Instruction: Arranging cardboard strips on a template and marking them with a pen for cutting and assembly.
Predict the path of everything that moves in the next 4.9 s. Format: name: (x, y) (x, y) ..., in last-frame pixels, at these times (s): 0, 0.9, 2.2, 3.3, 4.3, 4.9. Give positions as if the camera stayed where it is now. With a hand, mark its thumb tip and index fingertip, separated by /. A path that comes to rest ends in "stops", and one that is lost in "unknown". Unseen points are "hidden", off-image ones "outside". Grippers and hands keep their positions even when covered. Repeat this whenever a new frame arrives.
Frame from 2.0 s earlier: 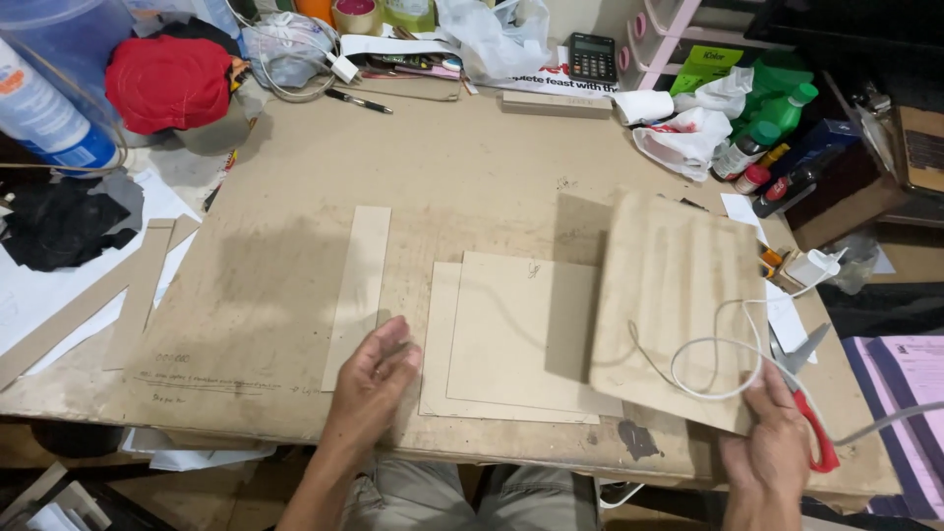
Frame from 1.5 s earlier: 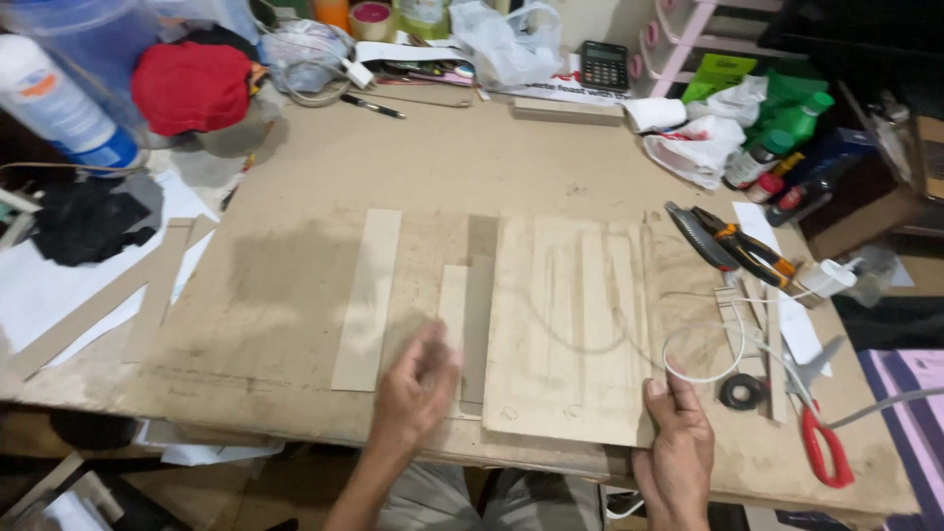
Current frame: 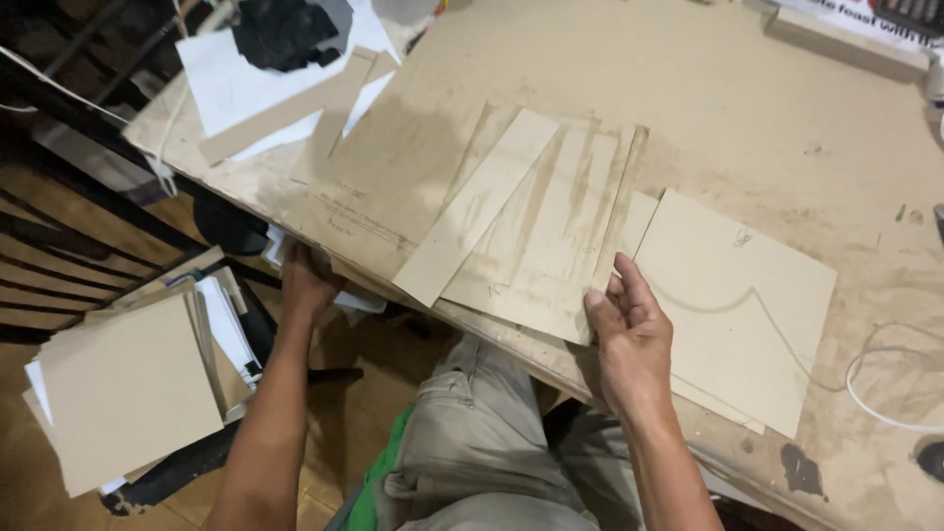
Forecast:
stack of cardboard rectangles: hidden hidden (216, 386) (475, 58) (507, 33) (504, 43)
cardboard rectangle with handwritten label: hidden hidden hidden (502, 34) (521, 27) (522, 24)
left hand: (346, 271)/(313, 229) (341, 269)/(329, 238) (173, 442)/(122, 450) (433, 57)/(437, 29) (501, 106)/(469, 16) (496, 84)/(459, 41)
right hand: (595, 302)/(628, 263) (586, 288)/(608, 252) (585, 309)/(604, 265) stops

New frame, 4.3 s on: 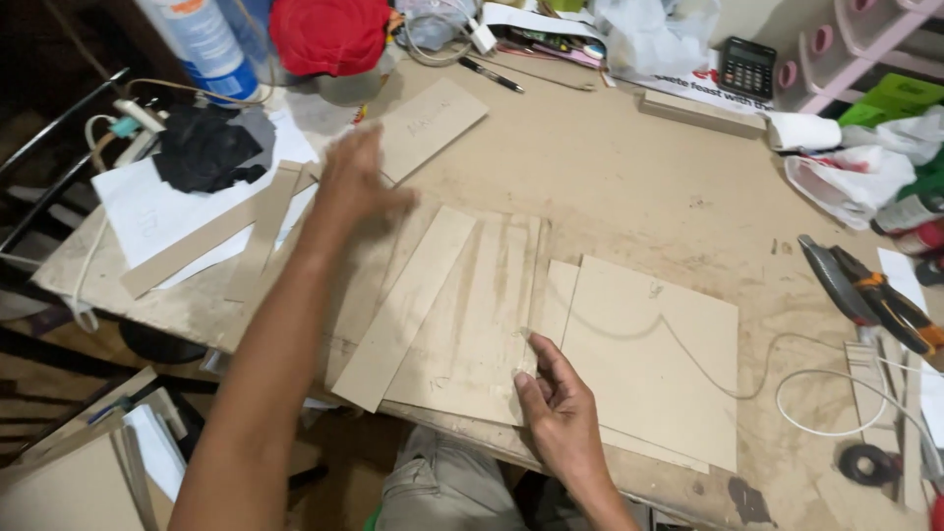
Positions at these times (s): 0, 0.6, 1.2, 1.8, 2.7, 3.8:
stack of cardboard rectangles: (413, 136) (413, 143) (402, 151) (398, 141) (467, 124) (400, 127)
cardboard rectangle with handwritten label: (425, 130) (426, 126) (490, 183) (490, 183) hidden hidden
left hand: (418, 198)/(376, 124) (411, 180)/(371, 145) (405, 201)/(357, 113) (408, 186)/(354, 117) (470, 186)/(424, 81) (399, 183)/(351, 136)

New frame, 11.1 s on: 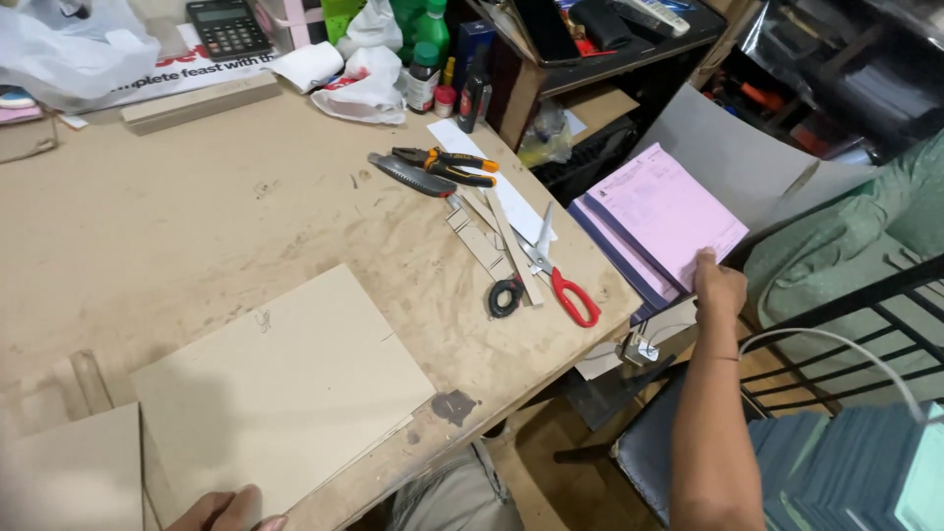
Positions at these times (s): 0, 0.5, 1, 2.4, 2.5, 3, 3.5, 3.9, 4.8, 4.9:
pad of pink forms: (667, 215) (666, 210) (668, 203) (538, 288) (493, 305) (374, 333) (342, 348) (290, 368) (291, 378) (287, 379)
right hand: (706, 251)/(702, 276) (707, 241)/(717, 256) (705, 229)/(714, 234) (602, 295)/(601, 227) (562, 299)/(553, 234) (454, 317)/(459, 284) (413, 336)/(425, 297) (395, 356)/(394, 323) (405, 354)/(406, 326) (406, 351)/(405, 324)

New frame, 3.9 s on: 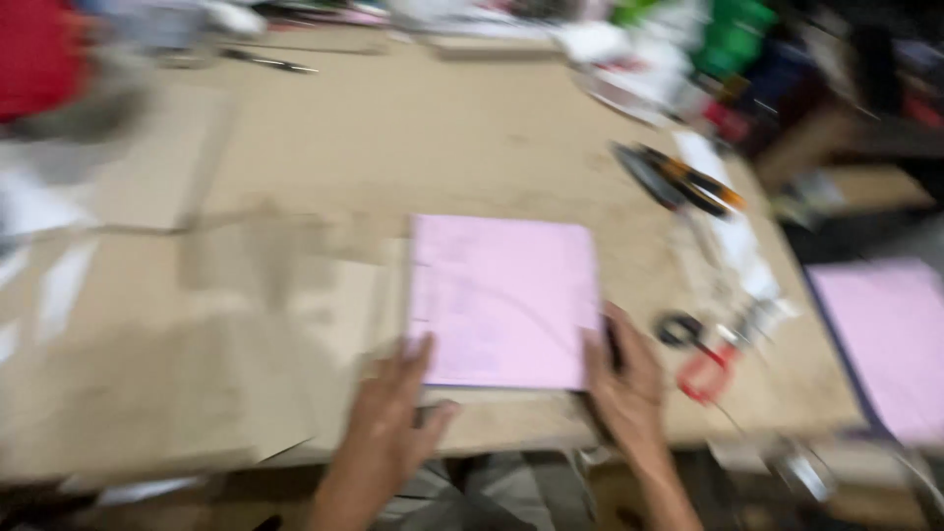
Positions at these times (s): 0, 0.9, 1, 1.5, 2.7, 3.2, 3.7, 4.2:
long narrow cardboard strip: (735, 295) (735, 295) (735, 295) (735, 295) (735, 295) (735, 295) (731, 276) (496, 436)
left hand: (453, 414)/(429, 344) (446, 420)/(429, 360) (443, 411)/(422, 355) (435, 387)/(415, 341) (431, 391)/(415, 342) (428, 397)/(428, 354) (429, 399)/(426, 352) (494, 408)/(489, 369)
right hand: (589, 337)/(596, 307) (598, 340)/(604, 315) (600, 338)/(605, 313) (606, 330)/(607, 307) (606, 334)/(607, 313) (747, 320)/(742, 308) (724, 322)/(758, 297) (575, 528)/(540, 493)

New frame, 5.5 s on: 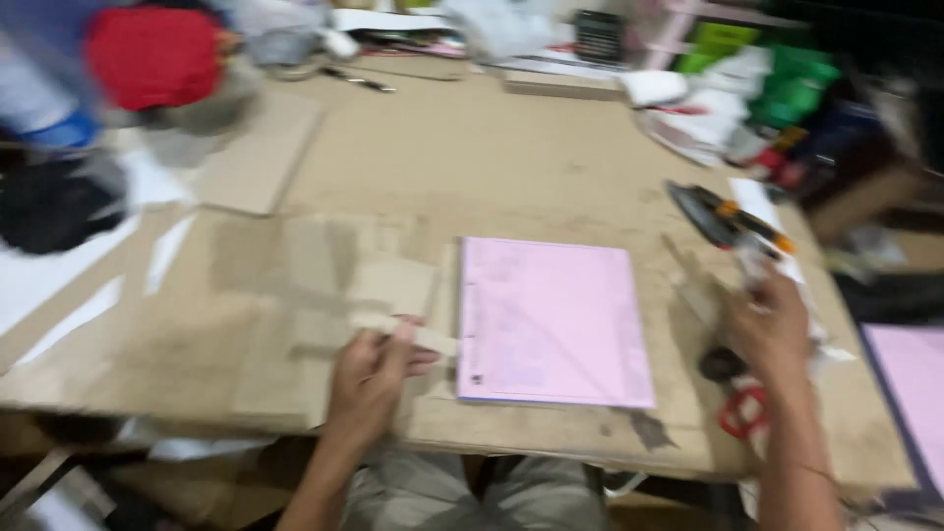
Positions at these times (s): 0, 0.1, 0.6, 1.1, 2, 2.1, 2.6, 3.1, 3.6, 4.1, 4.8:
long narrow cardboard strip: (391, 327) (352, 314) (349, 324) (330, 335) (352, 325) (367, 326) (367, 308) (347, 295) (413, 326) (415, 325) (367, 253)
white marker pen with black cap: (755, 273) (753, 283) (732, 327) (707, 325) (733, 332) (725, 315) (769, 357) (729, 365) (673, 359) (672, 358) (689, 373)
short cardboard strip with black lines: (727, 301) (727, 301) (695, 299) (674, 322) (688, 304) (693, 301) (717, 289) stops
left hand: (408, 330)/(422, 328) (410, 330)/(426, 334) (414, 343)/(430, 348) (398, 351)/(410, 346) (420, 348)/(419, 343) (418, 339)/(417, 328) (411, 318)/(427, 314) (381, 335)/(415, 334) (419, 371)/(455, 372) (420, 375)/(454, 369) (415, 296)/(417, 288)
right hand: (736, 295)/(750, 262) (738, 302)/(749, 273) (711, 324)/(726, 331) (691, 341)/(698, 325) (723, 336)/(720, 318) (729, 334)/(724, 307) (815, 331)/(758, 329) (721, 357)/(719, 343) (649, 366)/(662, 344) (645, 365)/(662, 343) (682, 372)/(682, 357)

